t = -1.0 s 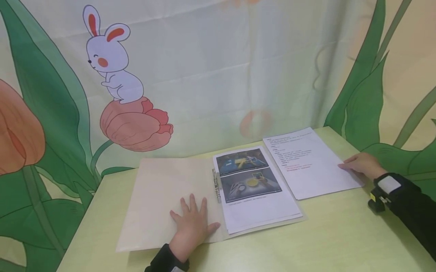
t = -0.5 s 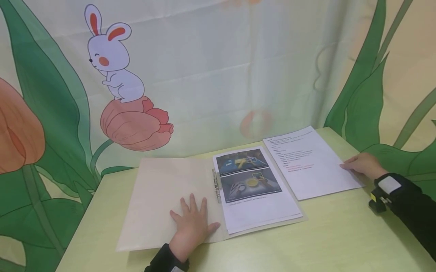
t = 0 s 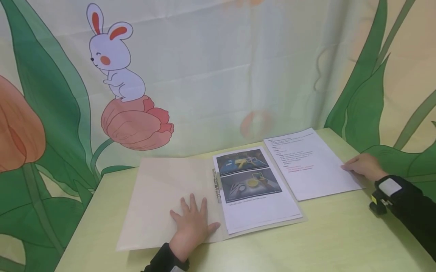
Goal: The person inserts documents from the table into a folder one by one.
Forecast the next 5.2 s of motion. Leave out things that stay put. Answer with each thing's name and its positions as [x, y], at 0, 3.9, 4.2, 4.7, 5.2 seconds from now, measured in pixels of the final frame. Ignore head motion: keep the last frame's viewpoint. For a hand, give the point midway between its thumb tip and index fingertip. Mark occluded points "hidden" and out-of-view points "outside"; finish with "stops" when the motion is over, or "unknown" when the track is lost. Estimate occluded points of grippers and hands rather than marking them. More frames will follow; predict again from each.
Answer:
white sheet with black and red text: [311, 162] [321, 156] [322, 153] [319, 153] [316, 154]
right hand: [342, 167] [351, 161] [352, 160] unknown

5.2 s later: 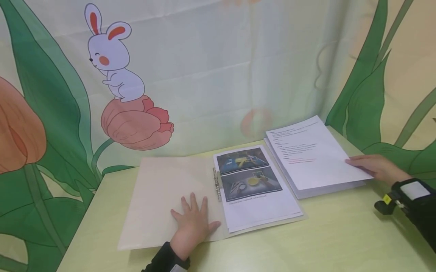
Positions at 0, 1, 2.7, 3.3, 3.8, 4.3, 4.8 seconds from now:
white sheet with black and red text: [317, 152] [306, 153] [291, 159] [284, 162] [280, 165] [276, 168] [270, 172]
right hand: [346, 158] [335, 160] [319, 162] [311, 165] [306, 168] [302, 170] [296, 172]

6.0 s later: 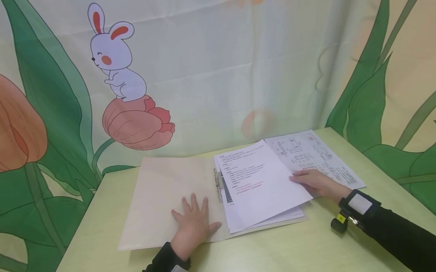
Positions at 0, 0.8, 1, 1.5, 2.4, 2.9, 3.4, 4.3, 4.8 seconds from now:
right hand: [288, 177] [283, 182] [283, 183] [282, 184] [304, 177] [322, 168] [330, 166] [340, 166] [342, 168]

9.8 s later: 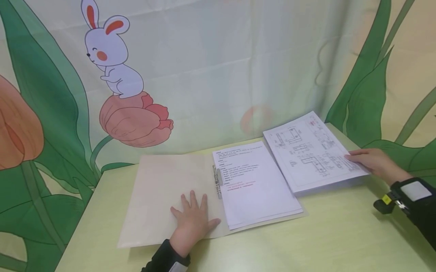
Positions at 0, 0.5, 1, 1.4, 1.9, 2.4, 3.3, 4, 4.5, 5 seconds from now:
white sheet with technical drawings: [313, 150] [306, 152] [298, 154] [293, 155] [286, 156] [279, 159] [268, 163] [262, 168] [259, 173] [258, 176]
right hand: [343, 155] [336, 155] [327, 156] [322, 156] [315, 157] [307, 158] [294, 160] [289, 165] [286, 169] [285, 173]

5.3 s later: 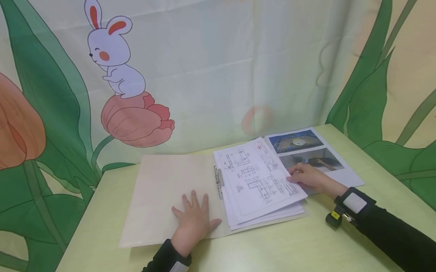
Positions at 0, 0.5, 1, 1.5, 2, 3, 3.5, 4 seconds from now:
right hand: [285, 176] [282, 180] [281, 182] [280, 183] [286, 184] [330, 169] [340, 166] [341, 166]

